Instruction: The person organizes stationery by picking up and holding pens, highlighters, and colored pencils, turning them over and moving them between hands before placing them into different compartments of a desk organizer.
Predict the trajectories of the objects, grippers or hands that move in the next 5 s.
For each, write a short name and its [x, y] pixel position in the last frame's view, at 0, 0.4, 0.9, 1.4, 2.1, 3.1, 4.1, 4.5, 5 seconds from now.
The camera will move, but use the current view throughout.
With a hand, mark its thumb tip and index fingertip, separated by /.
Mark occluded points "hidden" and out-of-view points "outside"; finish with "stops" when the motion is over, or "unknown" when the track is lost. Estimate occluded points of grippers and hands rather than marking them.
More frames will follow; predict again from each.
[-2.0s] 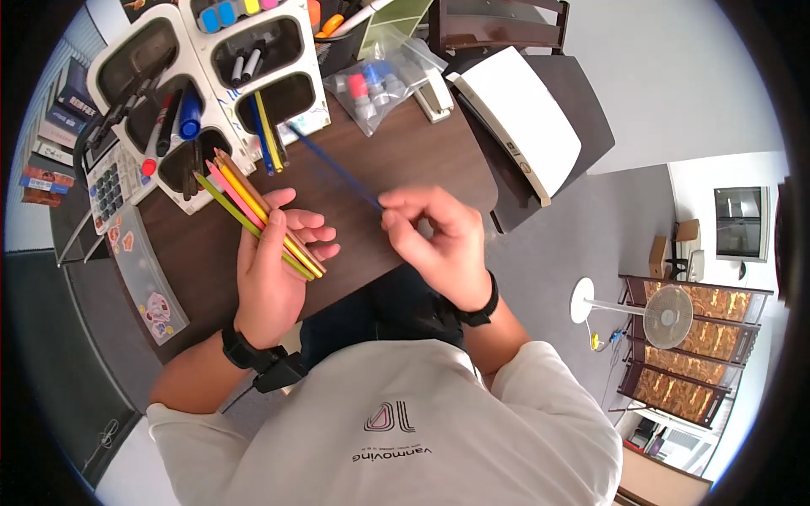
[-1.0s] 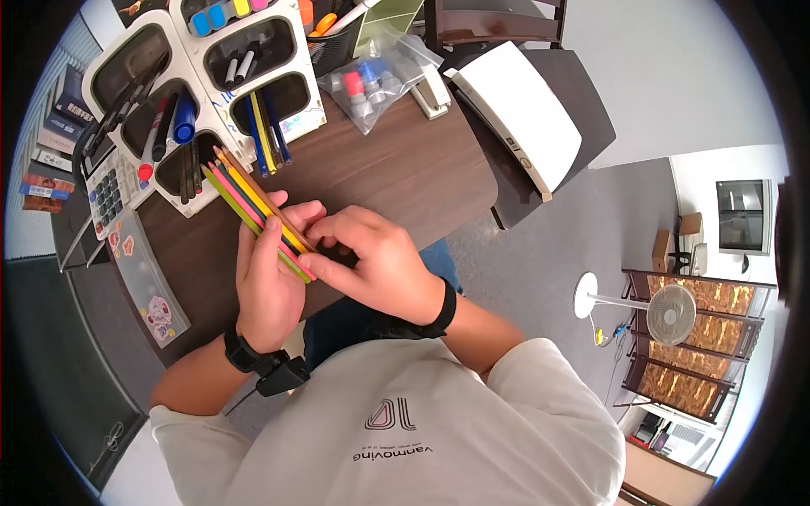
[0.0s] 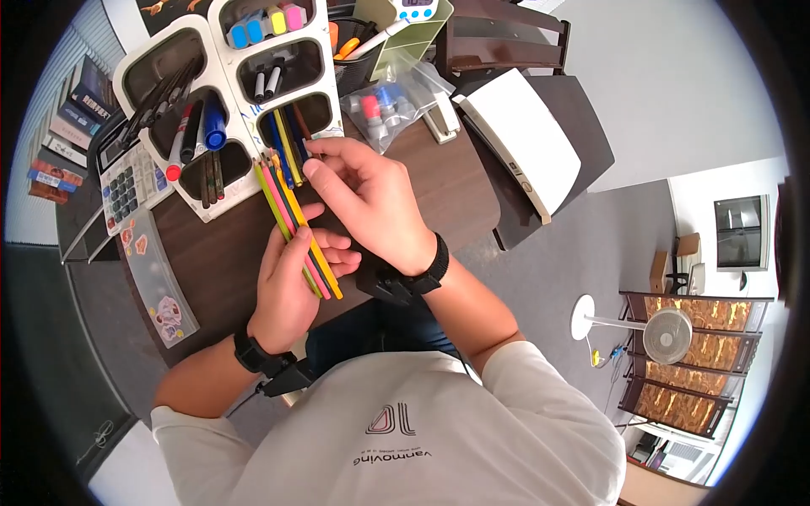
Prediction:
bunch of colored pencils: [295, 225] [280, 227] [281, 231] [281, 229] [292, 228] [295, 228] [281, 234] [290, 235] [289, 232]
golden yellow pencil: [308, 233] [293, 231] [293, 224] [353, 150] [311, 137] [311, 137] hidden hidden hidden
light orange pencil: hidden [270, 197] [283, 222] [292, 223] [306, 225] [332, 135] [321, 117] stops
dark teal pencil: [297, 225] [283, 230] [284, 231] [285, 231] [297, 230] [304, 230] [354, 190] [335, 114] [327, 113]
lime green pencil: [287, 231] [272, 234] [272, 238] [271, 234] [284, 230] [287, 230] [272, 233] [286, 234] [285, 232]
left hand: [297, 224]/[321, 205] [291, 228]/[304, 211] [292, 232]/[304, 214] [290, 227]/[308, 212] [294, 223]/[319, 216] [296, 220]/[325, 211] [271, 222]/[315, 199] [284, 217]/[332, 216] [283, 217]/[331, 216]
right hand: [313, 171]/[313, 152] [335, 257]/[337, 229] [343, 267]/[342, 237] [393, 221]/[382, 200] [332, 162]/[334, 134] [333, 178]/[344, 143] [394, 247]/[396, 221] [366, 186]/[358, 169] [342, 143]/[344, 123]

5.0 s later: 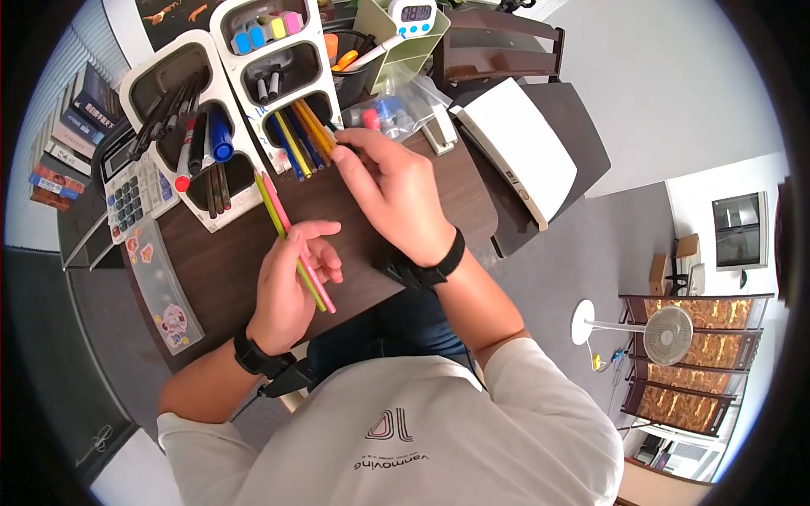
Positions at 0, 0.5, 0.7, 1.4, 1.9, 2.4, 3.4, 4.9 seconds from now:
bunch of colored pencils: [294, 242] [281, 233] [299, 251] hidden hidden hidden hidden [254, 286]
white desk organizer with highlighters: [280, 73] [280, 73] [280, 73] [280, 73] [280, 73] [280, 73] [295, 109] [291, 107]
light orange pencil: [320, 126] [320, 126] [320, 126] [320, 126] [320, 126] [320, 126] [339, 172] hidden
pink pencil: [297, 242] [284, 232] [305, 246] [283, 149] [283, 149] [283, 149] [296, 192] hidden
lime green pencil: [290, 242] [274, 233] [294, 252] [284, 248] [334, 181] [290, 144] [306, 187] hidden
left hand: [289, 227]/[334, 226] [276, 227]/[326, 222] [283, 227]/[341, 223] [259, 220]/[318, 221] [266, 223]/[341, 231] [275, 220]/[337, 233] [279, 217]/[291, 195] [296, 276]/[284, 280]
right hand: [344, 156]/[346, 137] [331, 319]/[319, 288] [357, 311]/[350, 290] [315, 257]/[308, 225] [369, 239]/[372, 213] [353, 125]/[346, 109] [364, 186]/[364, 173] [344, 233]/[334, 206]

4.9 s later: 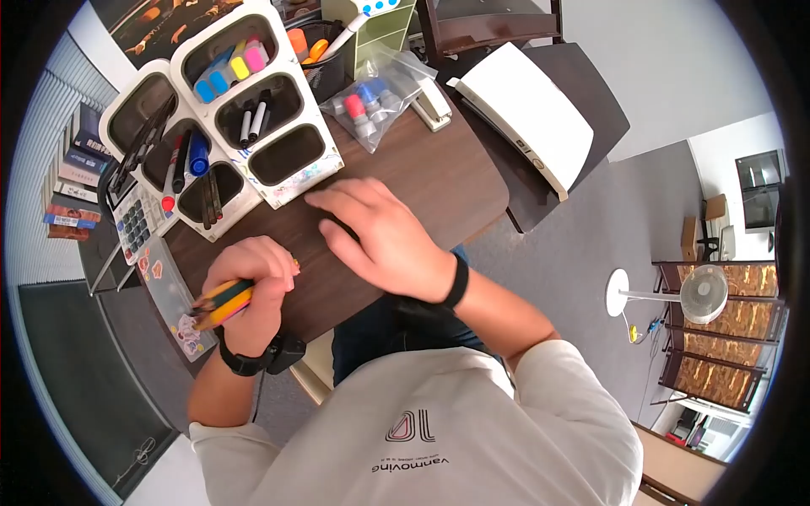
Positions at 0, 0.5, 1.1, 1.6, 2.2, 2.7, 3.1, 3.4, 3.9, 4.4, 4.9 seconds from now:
bunch of colored pencils: [234, 295] [268, 250] [214, 225] [265, 216] [323, 222] [291, 220] [288, 225] [283, 226] [276, 224] [286, 226] [276, 224]
white desk organizer with highlighters: [258, 110] [252, 93] [243, 85] stops
pink pencil: hidden hidden [214, 229] [270, 219] [287, 215] [303, 212] [294, 212] [303, 155] [266, 146] [273, 148] [273, 148]
bright blue pencil: hidden hidden hidden hidden hidden [296, 214] [294, 226] [289, 226] [283, 225] [287, 214] [330, 141]
pale yellow pencil: hidden hidden hidden hidden [332, 192] [290, 217] [291, 228] [283, 229] [276, 228] [289, 229] [282, 226]
left hand: [272, 281]/[267, 285] [314, 233]/[298, 248] [245, 198]/[256, 202] [295, 211]/[288, 206] [331, 241]/[335, 241] [298, 225]/[313, 220] [293, 227]/[311, 218] [281, 224]/[302, 214] [278, 219]/[295, 201] [290, 226]/[314, 225] [281, 217]/[303, 228]
right hand: [332, 228]/[319, 201] [308, 201]/[293, 156] [289, 165]/[292, 140] [308, 229]/[286, 200] [316, 211]/[313, 212] [337, 286]/[328, 254] [347, 267]/[340, 245] [345, 213]/[338, 194] [275, 181]/[287, 167] [331, 265]/[316, 232] [369, 197]/[364, 170]

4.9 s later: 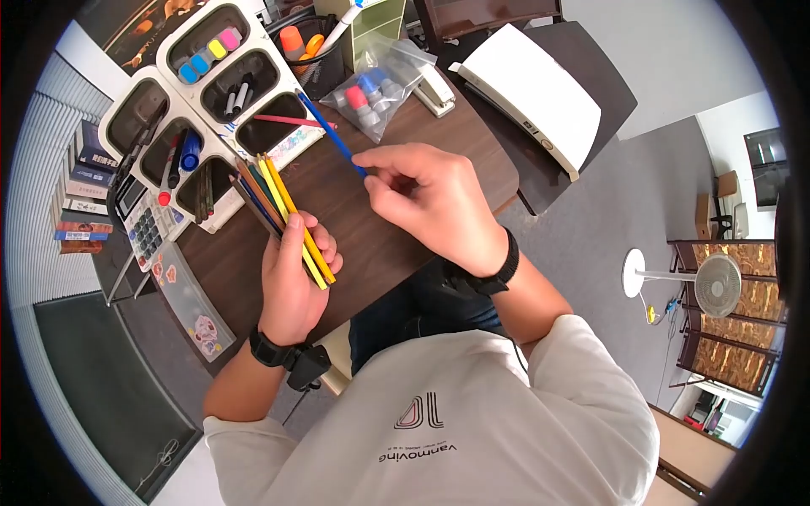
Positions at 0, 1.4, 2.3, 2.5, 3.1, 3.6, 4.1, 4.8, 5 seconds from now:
bunch of colored pencils: [285, 220] [274, 213] [262, 216] [262, 215] [261, 216] [264, 214] [265, 222] [249, 219] [257, 220]
dark blue pencil: hidden [250, 199] [237, 207] [238, 206] [236, 207] [238, 211] [245, 220] [230, 219] [240, 217]
golden yellow pencil: [300, 219] [290, 209] [279, 211] [278, 210] [277, 210] [279, 207] [305, 199] [260, 146] [260, 146]
light orange pencil: hidden hidden hidden hidden hidden hidden [244, 206] [228, 208] [237, 205]
pink pencil: [294, 121] [263, 140] [270, 126] [270, 136] stops
lime green pencil: hidden hidden hidden hidden hidden hidden [296, 233] [275, 222] [277, 220]
bright blue pencil: [332, 134] [257, 147] [253, 138] [256, 141] [262, 136] [257, 152] stops
pale yellow pencil: [291, 221] [279, 213] [263, 212] [264, 212] [262, 212] [266, 215] [273, 222] [256, 217] [263, 211]
left hand: [289, 212]/[312, 222] [279, 208]/[301, 217] [266, 211]/[287, 218] [265, 211]/[287, 218] [265, 211]/[285, 217] [263, 213]/[286, 210] [275, 224]/[300, 221] [258, 212]/[283, 212] [267, 216]/[296, 209]
right hand: [376, 187]/[368, 160] [288, 178]/[277, 158] [270, 171]/[259, 160] [267, 180]/[253, 163] [272, 178]/[258, 165] [309, 222]/[313, 196] [361, 249]/[344, 228] [275, 217]/[274, 190] [319, 282]/[297, 261]

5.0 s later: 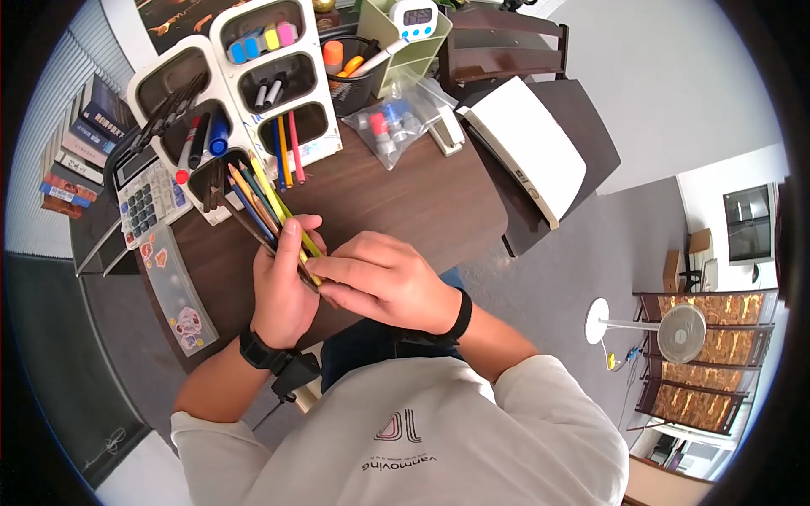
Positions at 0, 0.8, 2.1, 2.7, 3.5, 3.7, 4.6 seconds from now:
bunch of colored pencils: [272, 220] [233, 220] [289, 229] [270, 223] [264, 216] [268, 214] [250, 227]
dark blue pencil: [256, 214] [228, 230] [290, 234] [264, 229] [266, 228] [266, 225] [251, 236]
light orange pencil: [256, 201] [224, 217] [292, 220] [273, 214] [269, 207] [270, 205] [252, 216]
dark teal pencil: hidden [234, 217] [313, 218] [289, 205] [281, 204] [281, 203] [351, 151]
lime green pencil: [294, 224] [303, 142] stops
pale yellow pencil: [281, 213] [243, 209] [337, 198] [329, 143] [303, 146] stops
dark brown pencil: hidden [224, 247] [268, 238] [260, 233] [249, 226] [250, 224] [237, 239]
left hand: [285, 218]/[311, 217] [265, 214]/[278, 207] [328, 235]/[333, 220] [291, 220]/[300, 208] [286, 215]/[300, 191] [289, 216]/[302, 197] [272, 217]/[288, 201]
right hand: [329, 290]/[315, 265] [320, 183]/[309, 160] [346, 254]/[349, 242] [365, 184]/[357, 162] [329, 180]/[314, 156] [333, 184]/[320, 158] [388, 187]/[382, 168]

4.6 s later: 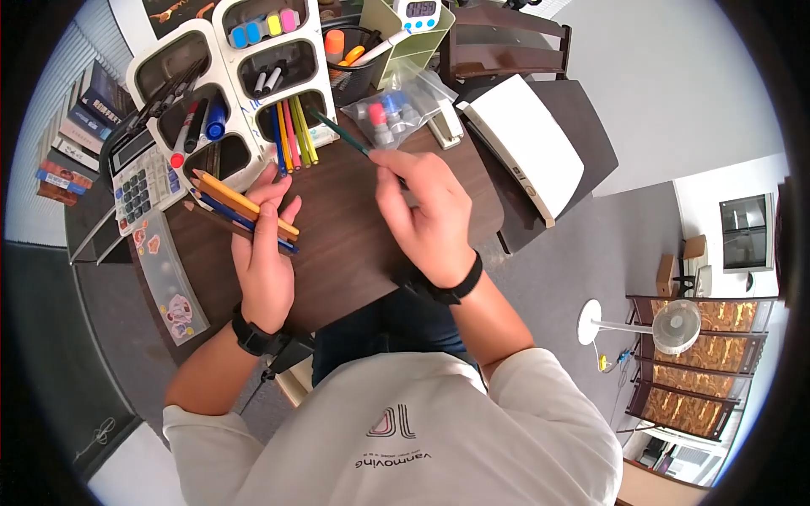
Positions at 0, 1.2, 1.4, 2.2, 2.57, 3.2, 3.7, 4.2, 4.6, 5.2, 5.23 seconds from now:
bunch of colored pencils: [244, 214] [248, 222] [246, 219] [249, 226] [263, 234] [242, 228] hidden hidden hidden hidden hidden
dark blue pencil: [244, 223] [247, 225] [244, 222] [248, 231] [271, 236] [248, 229] [306, 232] [313, 118] [319, 118] [276, 135] [276, 135]
reddish-brown pencil: hidden [251, 216] [250, 210] [254, 221] [315, 211] [265, 133] [273, 145] stops
light orange pencil: [247, 202] [354, 165] [332, 133] [315, 126] stops
dark teal pencil: [349, 139] [310, 132] [310, 132] [310, 132] [310, 132] [310, 132] [310, 132] [310, 132] [310, 132] hidden hidden
dark brown pencil: [230, 225] [239, 230] [236, 224] [237, 232] [254, 236] [236, 232] [260, 237] [248, 232] stops
left hand: [266, 204]/[283, 188] [260, 207]/[292, 199] [261, 203]/[288, 196] [249, 206]/[288, 196] [259, 212]/[311, 209] [229, 202]/[274, 214] [251, 216]/[308, 232] [235, 199]/[287, 213] [240, 200]/[291, 211] [227, 201]/[281, 209] [226, 202]/[278, 214]
right hand: [385, 176]/[380, 156] [417, 204]/[419, 184] [358, 169]/[361, 145] [324, 229]/[334, 205] [380, 231]/[386, 215] [285, 183]/[280, 159] [354, 263]/[354, 243] [316, 165]/[331, 133] [329, 160]/[342, 130] [300, 182]/[301, 158] [302, 200]/[302, 173]

